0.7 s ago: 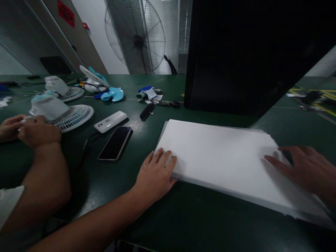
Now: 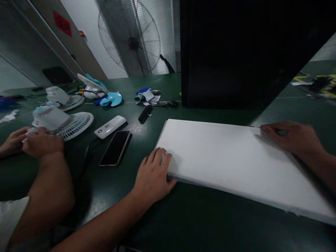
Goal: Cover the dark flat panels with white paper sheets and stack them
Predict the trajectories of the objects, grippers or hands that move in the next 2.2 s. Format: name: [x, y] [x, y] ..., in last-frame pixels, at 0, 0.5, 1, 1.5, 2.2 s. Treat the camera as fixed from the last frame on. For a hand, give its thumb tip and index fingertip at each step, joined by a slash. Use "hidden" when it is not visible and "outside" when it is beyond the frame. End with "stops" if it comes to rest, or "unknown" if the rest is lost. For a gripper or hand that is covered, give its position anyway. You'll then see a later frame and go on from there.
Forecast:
left hand: [172, 175]/[171, 158] [173, 175]/[171, 154] [174, 174]/[174, 151] stops
right hand: [267, 130]/[267, 129] [264, 129]/[262, 129] [257, 131]/[255, 128] [202, 125]/[206, 120] [198, 152]/[196, 131]

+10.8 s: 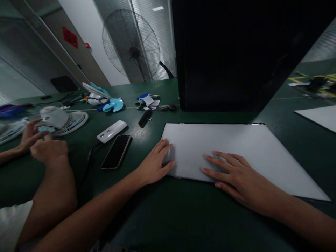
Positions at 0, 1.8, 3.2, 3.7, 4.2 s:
white paper sheet: hidden hidden outside [286, 134] [251, 144]
translucent white sheet: [322, 117] [290, 107] [228, 153] [225, 154] [225, 154]
left hand: [174, 163]/[172, 146] [171, 159]/[171, 144] [166, 155]/[168, 145] [166, 155]/[169, 145] [167, 150]/[168, 143]
right hand: [218, 185]/[202, 171] [275, 143]/[280, 138] unknown

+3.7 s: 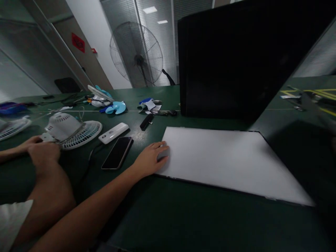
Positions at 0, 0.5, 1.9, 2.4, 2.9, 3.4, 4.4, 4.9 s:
white paper sheet: [278, 142] [247, 150] [233, 157] [232, 157] [233, 157] [231, 155] [244, 154] outside
left hand: [167, 158]/[169, 148] [168, 153]/[169, 146] [172, 161]/[171, 146] [171, 160]/[172, 146] [174, 162]/[171, 146] [178, 169]/[178, 159] [185, 177]/[192, 176] [255, 176]/[263, 176]

